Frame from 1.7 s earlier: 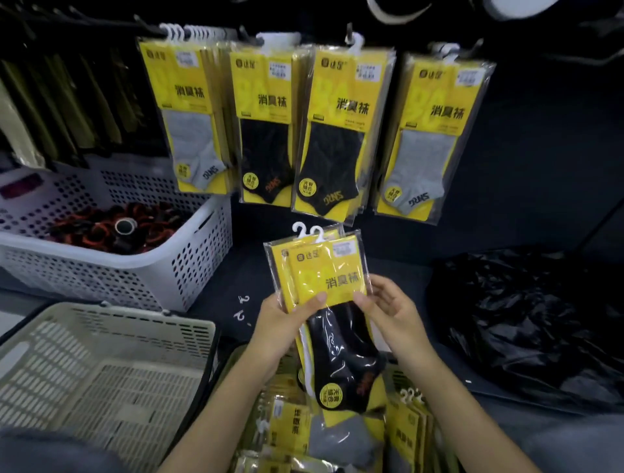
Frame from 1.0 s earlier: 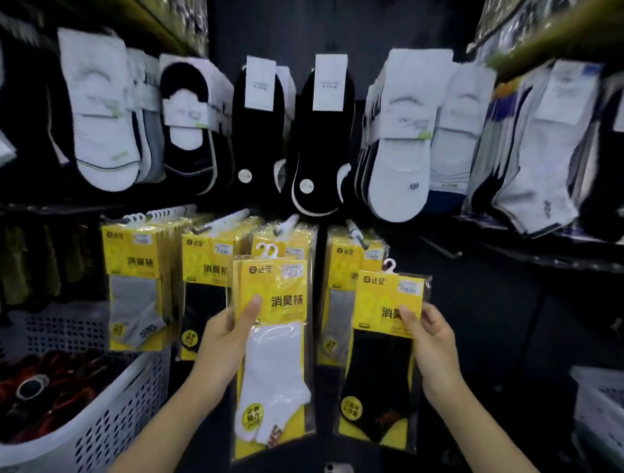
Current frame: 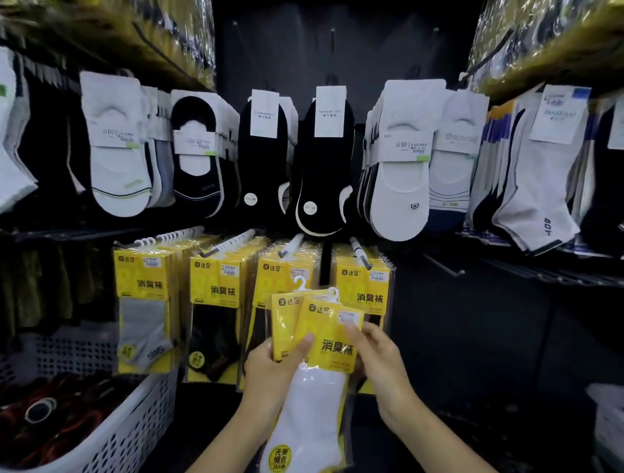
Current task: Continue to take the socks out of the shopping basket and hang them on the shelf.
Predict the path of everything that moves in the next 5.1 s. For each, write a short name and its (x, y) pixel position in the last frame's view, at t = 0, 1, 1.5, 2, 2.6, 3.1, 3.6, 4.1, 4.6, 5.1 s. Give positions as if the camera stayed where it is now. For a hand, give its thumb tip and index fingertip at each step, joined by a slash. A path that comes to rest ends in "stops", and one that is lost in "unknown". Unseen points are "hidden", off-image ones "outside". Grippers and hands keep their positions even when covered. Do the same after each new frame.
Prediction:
white sock pack with red logo: (314, 390) (358, 331) (364, 285) hidden hidden hidden hidden hidden hidden hidden
plain black sock pack: (285, 332) (297, 369) (346, 386) (366, 352) (364, 334) (369, 314) stops
black sock pack with yellow logo: hidden hidden hidden hidden hidden outside outside outside outside (311, 402)
left hand: (312, 338)/(310, 333) (281, 313)/(290, 328) (337, 329)/(339, 322) (344, 308)/(330, 289) (344, 338)/(326, 314) outside outside outside outside/(237, 466) (308, 373)/(303, 358)
right hand: (345, 323)/(339, 323) (381, 297)/(392, 302) (364, 333)/(363, 322) (380, 298)/(378, 291) (381, 321)/(396, 315) outside outside outside outside (335, 361)/(341, 337)

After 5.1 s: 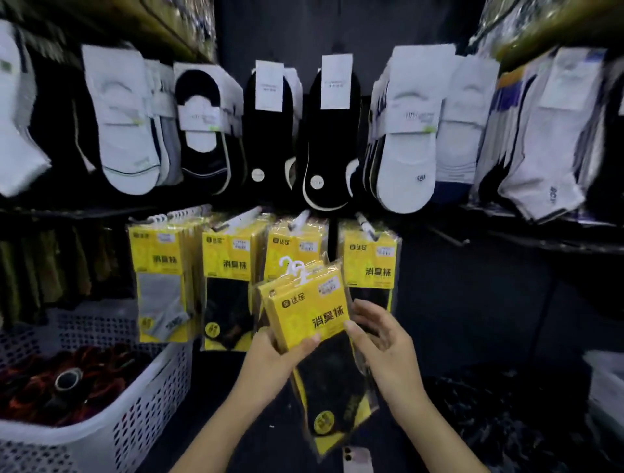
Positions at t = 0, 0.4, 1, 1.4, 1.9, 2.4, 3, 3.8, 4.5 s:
black sock pack with yellow logo: (324, 359) (344, 355) (394, 328) (367, 309) (376, 280) (376, 280) hidden hidden hidden
plain white sock pack: hidden (300, 361) (293, 342) (298, 342) (329, 361) (390, 328) (366, 312) stops
plain black sock pack: hidden hidden hidden hidden (294, 301) (292, 337) (330, 346) (454, 323) (426, 285)
left hand: (319, 336)/(315, 323) (339, 333)/(318, 307) (276, 282)/(287, 293) (282, 282)/(292, 293) (333, 301)/(332, 306) (273, 279)/(270, 313) (315, 283)/(326, 304) (440, 279)/(426, 264) (405, 416)/(404, 402)
right hand: (346, 324)/(350, 303) (350, 316)/(355, 308) (409, 281)/(407, 279) (382, 273)/(385, 279) (352, 293)/(349, 297) (412, 264)/(408, 265) (403, 275)/(413, 280) (466, 271)/(463, 269) (439, 374)/(441, 370)

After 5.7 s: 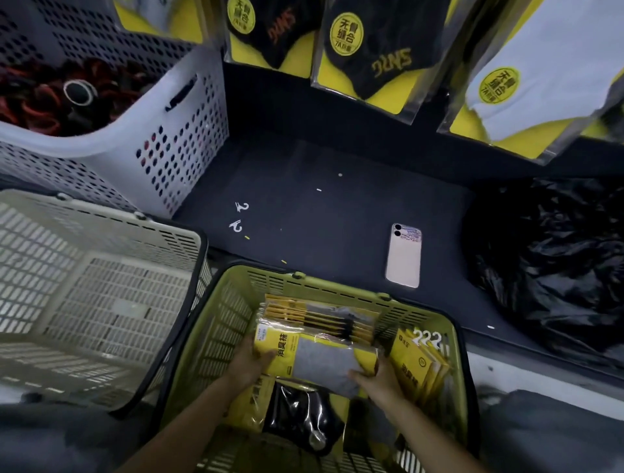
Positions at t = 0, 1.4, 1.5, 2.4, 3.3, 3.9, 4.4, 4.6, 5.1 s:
plain gray sock pack: (317, 359) outside outside outside hidden hidden hidden hidden hidden
left hand: (274, 353)/(267, 335) outside outside unknown
right hand: (346, 369)/(360, 346) outside outside outside unknown

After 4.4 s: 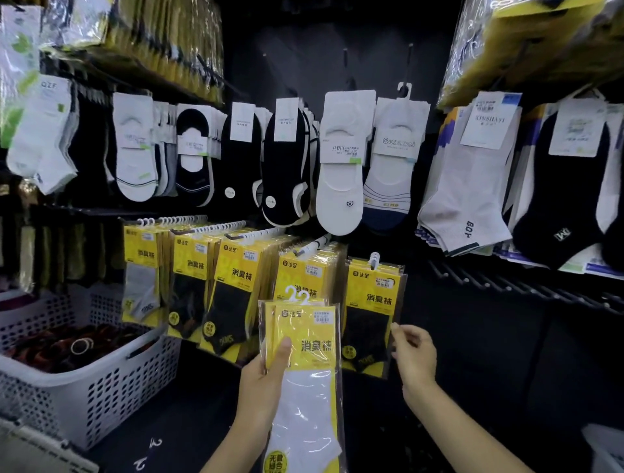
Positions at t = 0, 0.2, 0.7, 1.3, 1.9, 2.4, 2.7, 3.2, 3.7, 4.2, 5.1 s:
plain white sock pack: (304, 392) (319, 406) (384, 380) (370, 336) (385, 304) hidden hidden hidden hidden hidden hidden
black sock pack with red logo: hidden (284, 342) (293, 390) (295, 391) (351, 383) (375, 349) (367, 330) (367, 322) stops
left hand: (288, 338)/(296, 352) (310, 348)/(306, 345) (276, 334)/(276, 368) (274, 330)/(283, 350) (334, 331)/(344, 329) (348, 323)/(343, 308) (342, 322)/(336, 312) outside outside outside outside
right hand: (393, 324)/(395, 327) (348, 345)/(344, 347) (409, 315)/(405, 314) (389, 290)/(396, 297) (370, 334)/(361, 340) (395, 301)/(392, 314) (386, 310)/(392, 317) outside outside outside outside

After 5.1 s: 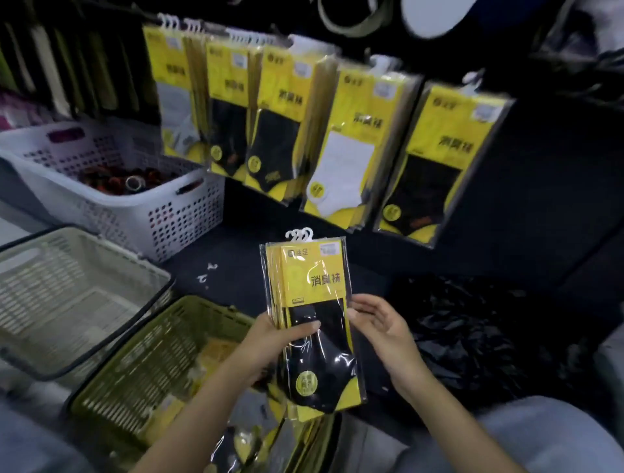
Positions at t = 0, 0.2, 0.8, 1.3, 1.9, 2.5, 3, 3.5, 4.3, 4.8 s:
plain black sock pack: (318, 327) (369, 279) (463, 203) (437, 169) (470, 125) (470, 125) hidden hidden hidden hidden
black sock pack with red logo: (276, 312) (351, 259) (389, 121) (405, 118) (490, 143) (567, 111) (556, 62) (556, 62) hidden hidden
plain black sock pack: hidden hidden hidden hidden (369, 154) (366, 167) (370, 177) (407, 206) (436, 178) (482, 98)
plain black sock pack: hidden hidden hidden hidden hidden (292, 145) (298, 158) (332, 203) (336, 205) (388, 227)
left hand: (322, 328)/(314, 311) (370, 285)/(358, 258) (326, 99)/(307, 144) (338, 127)/(320, 166) (403, 174)/(375, 176) (336, 129)/(303, 162) (337, 147)/(315, 185) (354, 149)/(340, 191) (335, 136)/(311, 177) (416, 159)/(419, 164)
right hand: (346, 316)/(348, 302) (395, 251)/(401, 254) (491, 159)/(486, 157) (464, 150)/(457, 166) (444, 174)/(442, 179) (494, 137)/(496, 135) (474, 159)/(493, 162) (431, 175)/(426, 185) (470, 144)/(481, 155) (438, 171)/(429, 170)

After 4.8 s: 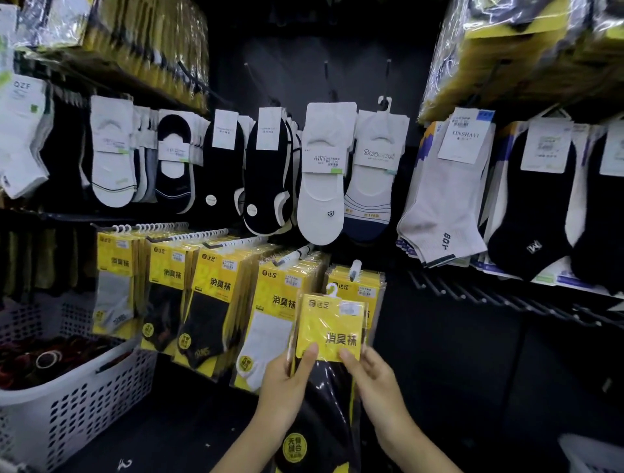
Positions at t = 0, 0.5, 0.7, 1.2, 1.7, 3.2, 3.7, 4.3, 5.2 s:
plain black sock pack: (323, 388) (348, 370) (344, 359) (355, 325) (356, 316) stops
gray sock pack with dark logo: hidden hidden hidden hidden hidden outside outside outside (352, 340)
bunch of black sock packs: hidden hidden hidden hidden hidden hidden outside outside (273, 357)
left hand: (316, 345)/(324, 344) (320, 345)/(325, 337) (322, 341)/(320, 327) (345, 311)/(330, 295) (335, 366)/(320, 348) outside outside (243, 433)/(256, 436) (261, 323)/(263, 342)
right hand: (339, 350)/(333, 347) (364, 332)/(359, 329) (357, 326)/(354, 328) (361, 298)/(357, 310) (362, 358)/(374, 353) outside outside (336, 414)/(339, 421) (379, 312)/(380, 316)

